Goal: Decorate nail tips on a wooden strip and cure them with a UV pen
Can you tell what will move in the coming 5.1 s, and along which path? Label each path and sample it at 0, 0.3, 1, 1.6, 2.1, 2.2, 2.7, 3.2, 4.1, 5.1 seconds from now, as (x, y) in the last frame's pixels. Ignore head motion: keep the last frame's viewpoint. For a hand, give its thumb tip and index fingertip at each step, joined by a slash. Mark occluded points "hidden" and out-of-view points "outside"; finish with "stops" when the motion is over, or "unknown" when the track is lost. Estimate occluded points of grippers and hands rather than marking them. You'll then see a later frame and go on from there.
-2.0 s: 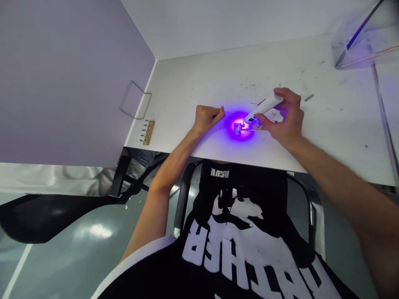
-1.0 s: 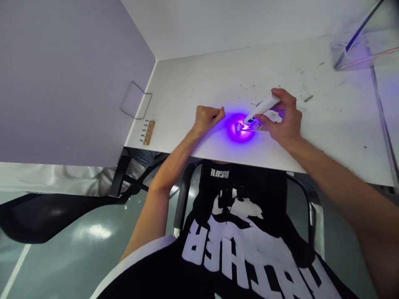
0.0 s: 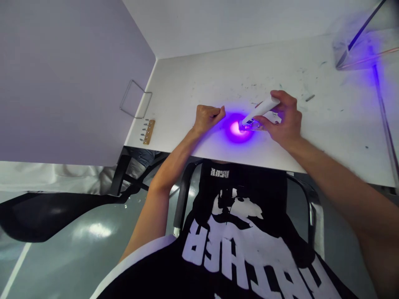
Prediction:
white UV curing pen: (261, 110) (261, 109) (264, 106) (263, 106) (262, 109) (261, 110) (269, 103) stops
right hand: (253, 124)/(270, 95) (253, 122)/(270, 96) (255, 119)/(274, 92) (255, 120)/(273, 92) (252, 123)/(271, 95) (252, 123)/(271, 96) (261, 115)/(279, 84) (260, 116)/(277, 86) (261, 115)/(277, 86) (258, 117)/(276, 87)

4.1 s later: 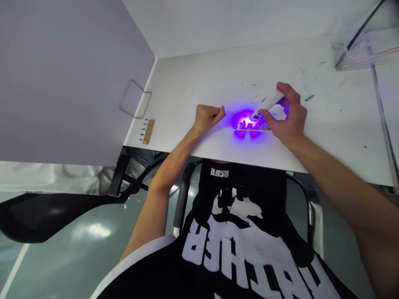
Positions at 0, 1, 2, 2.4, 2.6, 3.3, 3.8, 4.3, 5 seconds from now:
white UV curing pen: (267, 105) (267, 104) (285, 98) (293, 96) (284, 100) (283, 101) (281, 103) (281, 102) (280, 106)
left hand: (225, 107)/(209, 120) (224, 106)/(209, 120) (224, 106)/(209, 119) (225, 101)/(216, 114) (224, 99)/(222, 99) (221, 97)/(215, 110) (223, 100)/(212, 115) stops

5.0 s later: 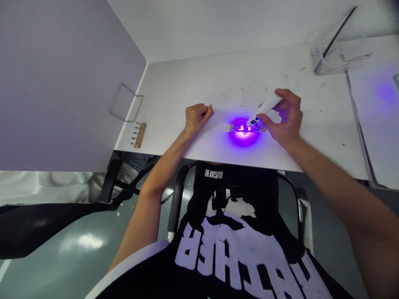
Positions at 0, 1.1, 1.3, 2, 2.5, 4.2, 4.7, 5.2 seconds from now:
white UV curing pen: (264, 109) (264, 110) (264, 107) (275, 102) (277, 100) (278, 104) stops
right hand: (257, 120)/(276, 92) (256, 120)/(274, 93) (256, 117)/(275, 92) (264, 114)/(286, 87) (266, 111)/(288, 83) (263, 112)/(288, 88) (264, 111)/(288, 90) (267, 112)/(288, 88)

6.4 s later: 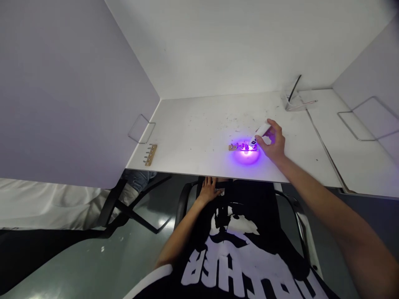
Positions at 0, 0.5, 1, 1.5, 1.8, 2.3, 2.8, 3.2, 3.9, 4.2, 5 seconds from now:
left hand: (222, 190)/(216, 177) (222, 190)/(216, 177) (222, 190)/(216, 177) (223, 187)/(222, 181) (230, 189)/(230, 186) (229, 150)/(229, 142) stops

